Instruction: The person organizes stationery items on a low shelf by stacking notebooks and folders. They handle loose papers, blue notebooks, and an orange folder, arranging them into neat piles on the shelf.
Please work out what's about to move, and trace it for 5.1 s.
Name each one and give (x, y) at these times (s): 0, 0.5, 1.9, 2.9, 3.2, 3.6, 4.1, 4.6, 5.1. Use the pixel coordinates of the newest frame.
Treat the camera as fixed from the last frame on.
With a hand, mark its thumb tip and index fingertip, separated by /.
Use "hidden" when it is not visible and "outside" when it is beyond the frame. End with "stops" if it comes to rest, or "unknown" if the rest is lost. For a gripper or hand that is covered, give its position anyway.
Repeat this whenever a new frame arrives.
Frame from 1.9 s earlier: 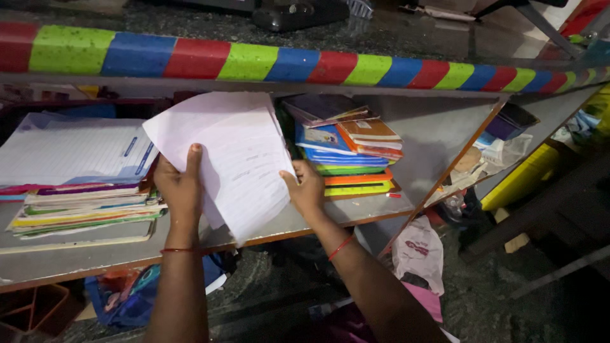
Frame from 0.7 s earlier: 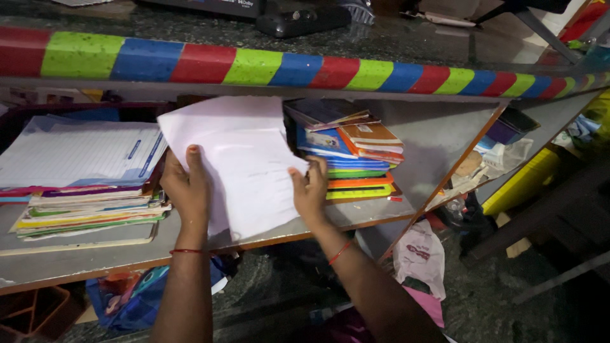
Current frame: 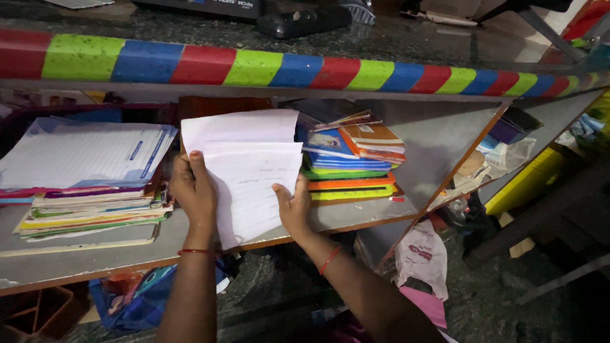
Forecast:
loose white paper sheets: (246, 173) (260, 167) (135, 134) (103, 148) stops
bunch of booklets with white-yellow and pink covers: (330, 112) (330, 112) (330, 112) (328, 118) (330, 119) (269, 149) (209, 145) stops
left hand: (196, 153)/(203, 163) (233, 157)/(221, 157) (80, 152)/(47, 145) (233, 159)/(226, 151) (260, 157)/(269, 158) (194, 145)/(239, 148) (190, 151)/(195, 151) (190, 158)/(191, 153) (193, 158)/(195, 153)
right hand: (274, 185)/(288, 173) (281, 183)/(317, 158) (179, 136)/(197, 110) (324, 134)/(324, 134) (345, 150)/(338, 128) (297, 172)/(296, 160) (359, 155)/(358, 128) (368, 156)/(371, 139) (374, 156)/(368, 134)

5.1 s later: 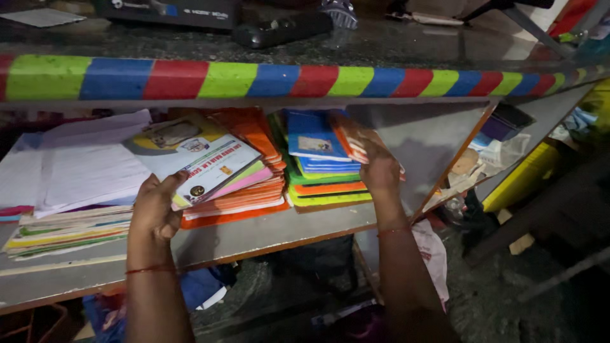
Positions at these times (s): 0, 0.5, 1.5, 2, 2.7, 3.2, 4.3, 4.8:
bunch of booklets with white-yellow and pink covers: (198, 157) (187, 196) (230, 173) stops
bunch of small brown and orange notebooks: (360, 141) (181, 141) (192, 131) stops
left hand: (183, 170)/(185, 164) (147, 159)/(179, 158) (165, 164)/(139, 169) outside outside outside outside outside
right hand: (369, 159)/(362, 137) (203, 180)/(197, 141) (270, 151)/(277, 133) outside outside outside outside outside

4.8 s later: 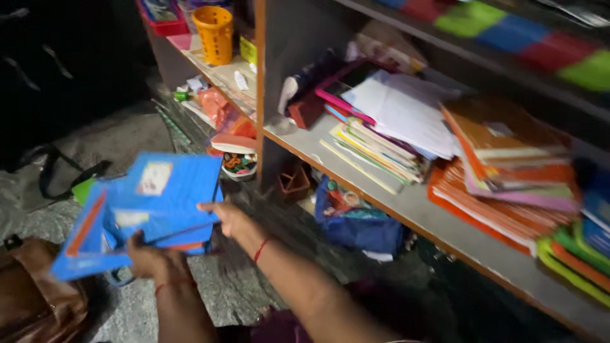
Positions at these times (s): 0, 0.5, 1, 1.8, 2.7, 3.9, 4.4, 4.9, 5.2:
pile of blue-covered notebooks: (143, 210) (265, 127) (435, 109) (401, 87) (390, 80) (410, 106) stops
white sheet with blue border: (162, 218) (182, 241) hidden hidden hidden hidden hidden hidden hidden
large blue notebook with label: hidden hidden hidden (427, 139) (598, 200) outside outside outside outside
small blue notebook with picture label: (596, 200) (596, 200) (596, 200) (596, 200) hidden (595, 192) (596, 173) (566, 157) (559, 151)
orange-covered notebook: (86, 224) (224, 80) hidden hidden hidden hidden hidden hidden hidden
left hand: (139, 229)/(138, 226) (239, 164)/(232, 154) (415, 96)/(383, 98) (417, 136)/(419, 91) (386, 119)/(388, 89) (579, 209)/(561, 206) (573, 161)/(546, 158) (560, 157)/(532, 156) (536, 154)/(520, 149)
right hand: (196, 206)/(201, 201) (332, 186)/(323, 170) (493, 137)/(481, 129) (480, 126)/(474, 130) outside outside outside outside outside

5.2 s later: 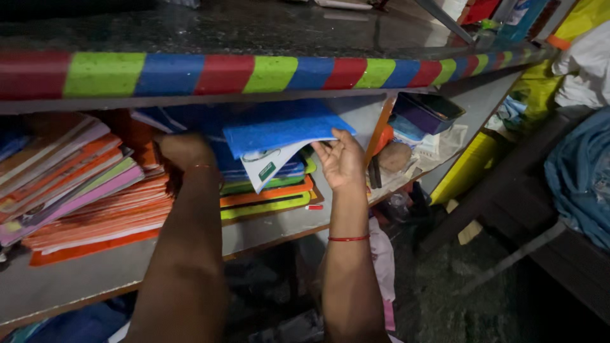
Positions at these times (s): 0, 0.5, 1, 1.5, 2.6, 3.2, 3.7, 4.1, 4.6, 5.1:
large blue notebook with label: (286, 133) (278, 136) (248, 150) (275, 188) (216, 193) (219, 162) (226, 148) (232, 141) stops
small blue notebook with picture label: (181, 119) (142, 108) (100, 124) (110, 125) stops
left hand: (183, 128)/(169, 131) (142, 103)/(129, 117) (98, 141)/(81, 146) (186, 212)/(168, 182) (187, 208)/(187, 210) (186, 197)/(166, 171) (203, 219)/(179, 190) (206, 223)/(182, 188) (211, 223)/(194, 189) (218, 212)/(190, 174)
right hand: (338, 130)/(331, 126) (329, 139)/(324, 137) (294, 155)/(309, 132) (357, 149)/(362, 122) (238, 149)/(268, 115) (268, 150)/(273, 132) (250, 186)/(242, 168) (278, 164)/(263, 157) (273, 166)/(267, 151) (282, 161)/(291, 151)

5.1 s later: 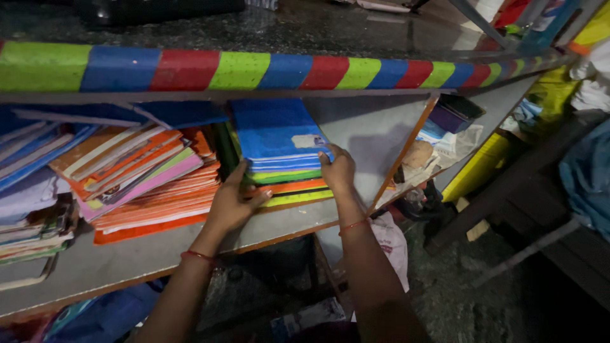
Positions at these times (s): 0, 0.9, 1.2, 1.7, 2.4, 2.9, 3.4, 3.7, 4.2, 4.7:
large blue notebook with label: (276, 129) (288, 127) (288, 129) (284, 128) (278, 130) (246, 137) stops
large blue notebook with label: hidden hidden hidden hidden hidden hidden hidden (22, 157) (52, 151) (169, 163)
left hand: (270, 195)/(243, 161) (271, 169)/(247, 154) (256, 162)/(250, 157) (272, 175)/(247, 153) (279, 182)/(256, 158) (124, 153)/(107, 140) (1, 201)/outside outside (54, 178)/(50, 161) (239, 216)/(225, 182)
right hand: (320, 152)/(328, 143) (328, 156)/(338, 143) (329, 156)/(337, 144) (322, 162)/(330, 148) (324, 162)/(329, 149) (265, 163)/(279, 144) (257, 167)/(266, 149) (259, 166)/(266, 148) (242, 140)/(233, 130) (245, 142)/(244, 123)

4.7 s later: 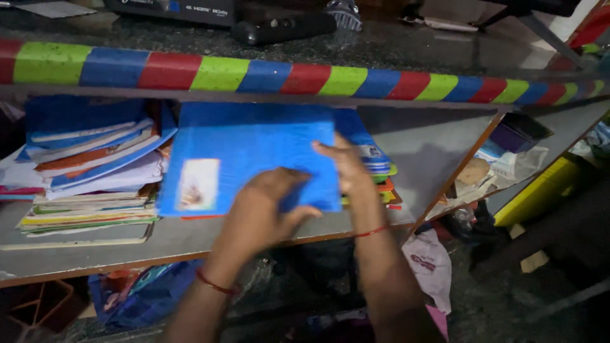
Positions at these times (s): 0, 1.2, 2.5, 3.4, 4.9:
large blue notebook with label: (253, 157) (279, 143) (350, 136) (350, 137) (340, 135)
large blue notebook with label: (124, 164) (124, 164) (124, 164) (124, 164) (127, 120)
left hand: (314, 209)/(305, 177) (256, 160)/(236, 153) (331, 164)/(323, 146) (321, 171)/(316, 163) (119, 149)/(121, 134)
right hand: (314, 144)/(312, 127) (324, 156)/(322, 129) (386, 159)/(396, 147) (390, 162)/(394, 158) (306, 140)/(306, 133)

